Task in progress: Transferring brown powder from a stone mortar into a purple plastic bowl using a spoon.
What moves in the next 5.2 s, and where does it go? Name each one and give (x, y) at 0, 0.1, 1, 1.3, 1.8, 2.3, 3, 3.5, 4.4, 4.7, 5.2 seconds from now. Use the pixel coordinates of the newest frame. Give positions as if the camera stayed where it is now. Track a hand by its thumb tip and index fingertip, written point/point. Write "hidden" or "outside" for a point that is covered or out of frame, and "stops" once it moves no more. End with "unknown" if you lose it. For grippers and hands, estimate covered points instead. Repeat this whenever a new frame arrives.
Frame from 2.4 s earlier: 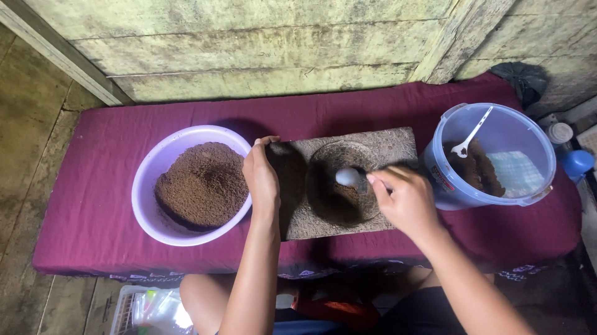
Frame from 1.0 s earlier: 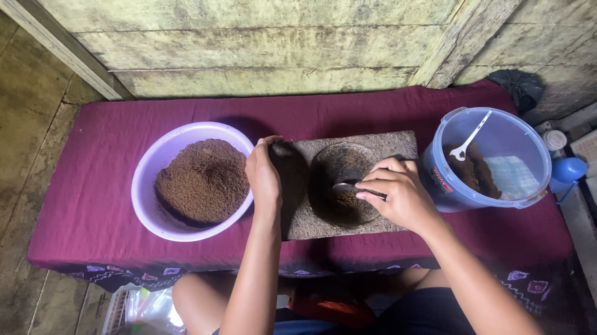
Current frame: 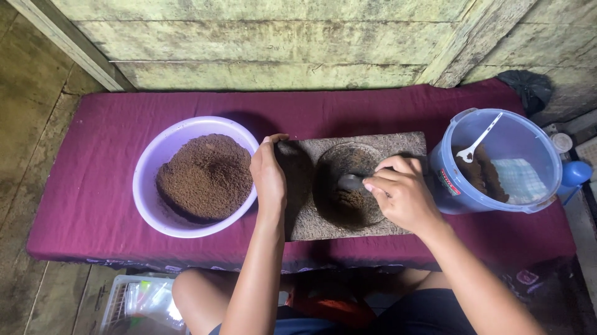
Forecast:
metal spoon: (362, 183) (367, 176) (359, 193) (359, 197) (372, 185) (362, 197) (365, 184) (391, 168) (410, 143) (323, 138) (204, 142)
rectangular stone mortar: (353, 186) (352, 186) (352, 186) (354, 186) (356, 188) (356, 188) (353, 177) (351, 165) stops
left hand: (266, 139)/(289, 136) (266, 139)/(289, 136) (266, 139)/(289, 136) (266, 139)/(289, 135) (268, 141)/(292, 137) (270, 140)/(292, 137) (272, 127)/(290, 129) (274, 115)/(275, 109) (311, 140)/(344, 122) (239, 151)/(265, 123) (114, 226)/(126, 193)
right hand: (372, 187)/(368, 186) (378, 184)/(372, 183) (369, 196)/(362, 200) (367, 194)/(366, 201) (390, 185)/(382, 187) (372, 200)/(368, 202) (389, 180)/(377, 173) (413, 163)/(404, 160) (439, 135)/(428, 135) (345, 125)/(337, 126) (216, 148)/(206, 144)

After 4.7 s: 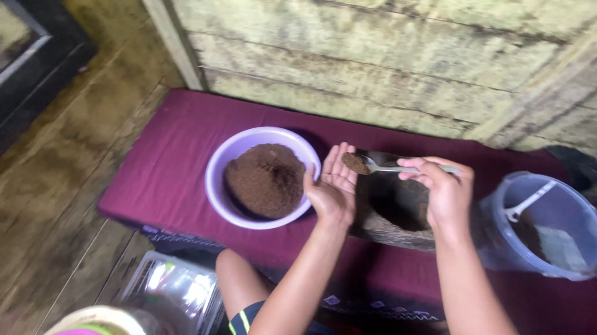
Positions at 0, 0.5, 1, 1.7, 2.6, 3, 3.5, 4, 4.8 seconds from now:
metal spoon: (392, 168) (285, 150) (377, 164) (450, 196) (428, 223) (416, 230) (406, 234) (406, 235) (423, 220)
rectangular stone mortar: (403, 202) (403, 202) (403, 202) (393, 198) (402, 218) stops
left hand: (312, 164)/(338, 145) (193, 203)/(205, 178) (275, 174)/(294, 152) (357, 146)/(348, 142) (354, 171)/(356, 164) (355, 172)/(356, 165) (353, 173)/(357, 164) (351, 170)/(358, 165) (355, 172)/(359, 164)
right hand: (415, 161)/(408, 161) (294, 157)/(286, 152) (395, 167)/(384, 162) (461, 206)/(456, 199) (443, 231)/(436, 228) (430, 234)/(423, 233) (419, 238)/(410, 238) (424, 240)/(415, 239) (428, 235)/(424, 226)

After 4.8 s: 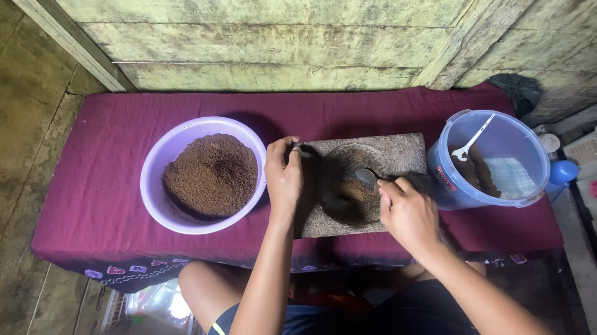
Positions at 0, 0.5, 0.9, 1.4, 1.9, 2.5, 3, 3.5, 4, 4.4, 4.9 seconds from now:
metal spoon: (377, 181) (362, 196) (357, 192) (379, 190) (388, 180) (391, 166) (392, 156) (414, 154) (421, 145) (347, 130) (215, 138)
rectangular stone mortar: (359, 185) (360, 185) (359, 186) (357, 184) (357, 180) (352, 170) stops
left hand: (296, 149)/(299, 139) (299, 150)/(299, 140) (298, 151)/(298, 141) (297, 148)/(297, 139) (299, 145)/(297, 136) (302, 134)/(296, 127) (295, 124)/(288, 117) (290, 131)/(306, 120) (312, 136)/(346, 123) (231, 137)/(263, 114) (107, 219)/(128, 183)
right hand: (383, 195)/(379, 186) (370, 205)/(365, 210) (374, 194)/(367, 190) (398, 194)/(390, 187) (413, 169)/(402, 176) (417, 152)/(405, 161) (419, 142)/(407, 151) (448, 138)/(436, 148) (459, 129)/(444, 139) (376, 110)/(364, 122) (231, 134)/(220, 137)

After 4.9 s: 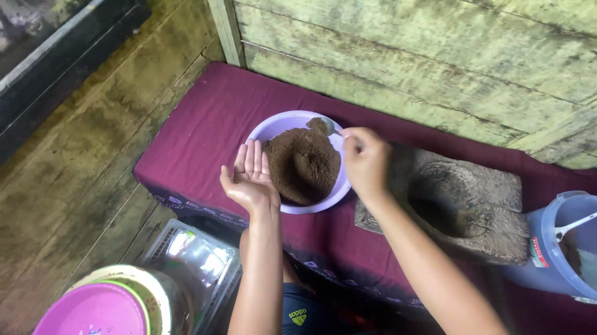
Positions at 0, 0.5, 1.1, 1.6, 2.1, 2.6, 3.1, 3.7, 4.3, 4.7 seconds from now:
metal spoon: (337, 133) (350, 146) (510, 201) (488, 205) (449, 237) (442, 227) (454, 219) (438, 237) (429, 242) (450, 227)
rectangular stone mortar: (446, 205) (446, 205) (446, 205) (439, 204) (449, 222) (448, 225) (445, 228) (443, 229) (441, 220) (434, 208)
left hand: (222, 169)/(243, 145) (244, 166)/(267, 144) (361, 138)/(386, 128) (393, 148)/(382, 146) (400, 164)/(390, 160) (401, 166)/(392, 162) (403, 169)/(393, 165) (403, 168)/(394, 164) (405, 160)/(394, 157) (400, 151)/(389, 148)
right hand: (352, 135)/(341, 134) (368, 150)/(358, 144) (541, 211)/(527, 200) (498, 215)/(493, 207) (462, 240)/(451, 238) (456, 231)/(448, 228) (471, 235)/(462, 230) (453, 261)/(445, 252) (455, 254)/(442, 247) (474, 239)/(464, 231)

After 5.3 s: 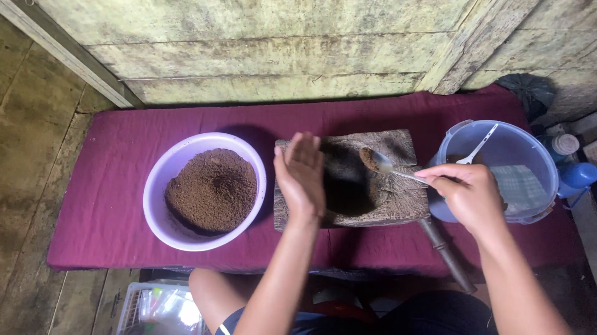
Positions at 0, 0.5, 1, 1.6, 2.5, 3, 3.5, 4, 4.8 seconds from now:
metal spoon: (399, 173) (397, 174) (279, 159) (221, 185) (229, 168) (237, 164) (227, 178) (214, 176) (237, 159)
left hand: (276, 151)/(300, 135) (298, 157)/(332, 138) (165, 201)/(191, 164) (113, 258)/(137, 214) (131, 226)/(127, 215) (158, 206)/(161, 200) (160, 206)/(165, 199) stops
right hand: (427, 177)/(417, 174) (427, 178)/(416, 173) (299, 160)/(289, 153) (237, 181)/(233, 180) (243, 174)/(250, 171) (249, 167)/(256, 164) (239, 179)/(246, 177) (226, 180)/(234, 180) (248, 167)/(259, 162)

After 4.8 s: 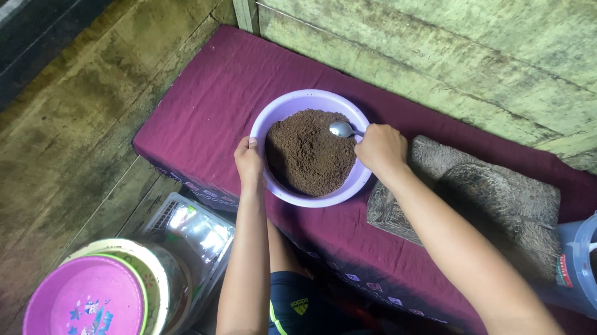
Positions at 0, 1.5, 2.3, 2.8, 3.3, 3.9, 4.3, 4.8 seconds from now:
metal spoon: (353, 132) (324, 154) (329, 154) (336, 144) (358, 130) (541, 175) (574, 216) (532, 215)
left hand: (252, 141)/(259, 137) (254, 139)/(261, 132) (252, 140)/(258, 133) (252, 140)/(257, 133) (242, 131)/(236, 122) (404, 116)/(404, 102) (442, 133)/(443, 119) (427, 133)/(430, 123)
right hand: (362, 146)/(370, 146) (341, 161)/(345, 164) (344, 165)/(346, 166) (349, 153)/(352, 154) (376, 141)/(376, 145) (575, 200)/(547, 201) outside/(565, 241) (557, 237)/(542, 237)

